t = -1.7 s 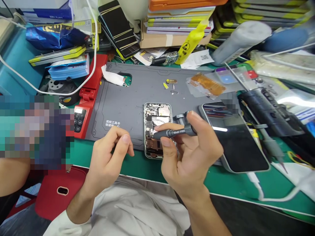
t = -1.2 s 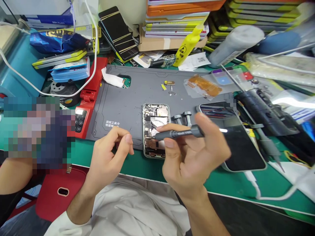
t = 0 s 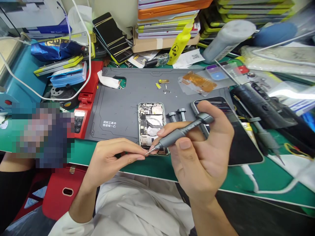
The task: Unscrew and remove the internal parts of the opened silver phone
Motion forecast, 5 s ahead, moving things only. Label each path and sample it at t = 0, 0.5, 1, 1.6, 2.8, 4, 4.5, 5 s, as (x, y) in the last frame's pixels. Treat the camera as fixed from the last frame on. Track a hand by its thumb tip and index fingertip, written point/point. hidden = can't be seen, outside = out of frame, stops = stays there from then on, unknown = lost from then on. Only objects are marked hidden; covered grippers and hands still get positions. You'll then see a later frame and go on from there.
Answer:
gray precision screwdriver: (180, 133) (177, 133) (172, 133) (183, 130) (153, 133) (151, 138) (153, 139) (180, 137)
left hand: (146, 156)/(149, 155) (146, 157)/(150, 158) (147, 157)/(150, 161) (139, 145)/(144, 148) (119, 134)/(122, 151) (123, 135)/(118, 151) (120, 134)/(117, 150) (138, 145)/(131, 146)
right hand: (176, 138)/(199, 106) (176, 138)/(195, 108) (174, 136)/(184, 106) (187, 131)/(210, 102) (156, 138)/(156, 118) (153, 137)/(147, 125) (150, 140)/(151, 127) (155, 143)/(198, 122)

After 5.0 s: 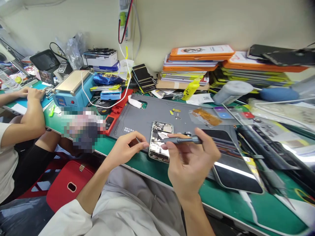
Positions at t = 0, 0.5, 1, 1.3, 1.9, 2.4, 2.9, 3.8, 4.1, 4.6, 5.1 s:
gray precision screwdriver: (181, 140) (188, 144) (183, 143) (182, 143) (179, 142) (178, 142) (169, 135) (164, 136) (164, 134) (170, 135) (201, 137)
left hand: (151, 143)/(145, 146) (154, 149)/(154, 151) (152, 150)/(155, 150) (152, 150)/(154, 151) (153, 152)/(155, 153) (156, 153)/(158, 150) (146, 137)/(144, 143) (149, 141)/(148, 147) (148, 140)/(147, 146) (146, 136)/(142, 142) (150, 143)/(144, 144)
right hand: (164, 143)/(192, 129) (176, 147)/(204, 128) (174, 146)/(198, 127) (175, 146)/(195, 128) (171, 145)/(190, 127) (180, 141)/(190, 125) (161, 141)/(174, 126) (165, 142)/(168, 128) (166, 139)/(166, 126) (171, 137)/(168, 120) (191, 144)/(229, 129)

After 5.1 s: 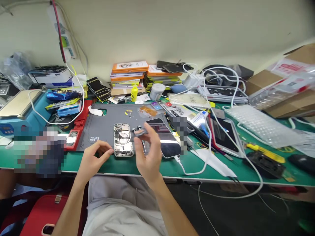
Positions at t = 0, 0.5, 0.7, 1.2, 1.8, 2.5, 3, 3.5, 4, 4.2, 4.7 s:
gray precision screwdriver: (138, 134) (160, 137) (163, 138) (147, 136) hidden hidden hidden hidden (142, 135) stops
gray precision screwdriver: (141, 135) (141, 135) (141, 135) (141, 135) (139, 131) (132, 142) (129, 144) (130, 143) (139, 140) (137, 142) (132, 148)
left hand: (113, 149)/(110, 151) (123, 158)/(120, 139) (122, 158)/(120, 146) (121, 158)/(122, 152) (125, 158)/(124, 154) (128, 155)/(125, 150) (127, 154)/(125, 151) (123, 150)/(126, 151) (125, 149)/(125, 151) (121, 148)/(122, 153) (122, 148)/(122, 152)
right hand: (137, 140)/(147, 125) (151, 141)/(165, 127) (158, 142)/(172, 126) (146, 135)/(145, 132) (136, 135)/(140, 129) (131, 146)/(135, 134) (127, 148)/(129, 136) (136, 148)/(132, 132) (136, 145)/(144, 129) (135, 147)/(139, 131) (128, 151)/(131, 139)

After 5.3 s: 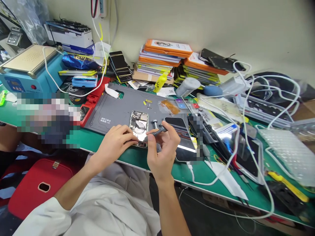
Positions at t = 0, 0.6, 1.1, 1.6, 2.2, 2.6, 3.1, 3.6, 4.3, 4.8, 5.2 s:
gray precision screwdriver: (155, 133) (163, 135) (159, 136) (160, 135) (173, 139) (175, 138) (170, 136) (161, 135) (145, 133) (141, 136) (148, 133)
small black phone component: hidden hidden hidden hidden (141, 143) (139, 142) (110, 114) stops
left hand: (136, 140)/(136, 142) (141, 141)/(140, 142) (141, 141)/(142, 143) (141, 141)/(142, 143) (142, 141)/(142, 142) (139, 139)/(139, 142) (106, 110)/(108, 112) (129, 130)/(129, 131) (130, 133)/(128, 135) (131, 136)/(131, 139) (133, 138)/(130, 140)
right hand: (148, 137)/(162, 122) (157, 138)/(174, 124) (150, 138)/(165, 127) (160, 140)/(170, 123) (163, 141)/(188, 130) (168, 140)/(193, 130) (162, 139)/(184, 127) (153, 138)/(171, 123) (139, 138)/(148, 124) (145, 141)/(148, 124) (145, 138)/(159, 123)

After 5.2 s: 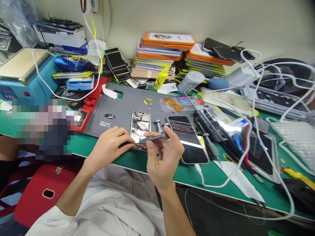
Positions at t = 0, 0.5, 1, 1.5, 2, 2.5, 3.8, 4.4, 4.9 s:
gray precision screwdriver: (168, 131) (168, 131) (166, 129) (164, 128) (154, 128) (147, 126) (153, 128) (151, 127) (151, 127)
gray precision screwdriver: (152, 138) (183, 121) (160, 127) (158, 133) (158, 133) hidden hidden hidden hidden
left hand: (135, 143)/(133, 144) (134, 140)/(134, 142) (128, 134)/(129, 137) (126, 133)/(128, 136) (126, 134)/(128, 136) (126, 134)/(128, 137) (127, 133)/(128, 136) (124, 132)/(124, 138) (124, 132)/(124, 138)
right hand: (149, 143)/(163, 127) (175, 127)/(183, 117) (156, 125)/(157, 127) (167, 130)/(167, 133) (149, 127)/(167, 113) (144, 128)/(151, 116) (146, 132)/(161, 117) (146, 131)/(158, 115) (146, 132)/(158, 114)

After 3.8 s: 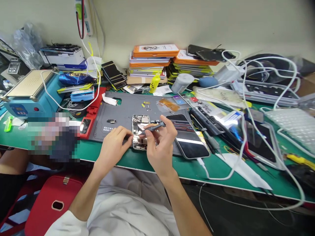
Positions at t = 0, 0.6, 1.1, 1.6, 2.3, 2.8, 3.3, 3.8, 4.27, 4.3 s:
right hand: (147, 133)/(159, 117) (147, 132)/(155, 116) (147, 133)/(155, 115) (146, 134)/(152, 114) (148, 133)/(157, 116) (150, 132)/(159, 116) (145, 133)/(152, 116) (145, 133)/(153, 114) (148, 133)/(157, 115) (147, 133)/(158, 115)

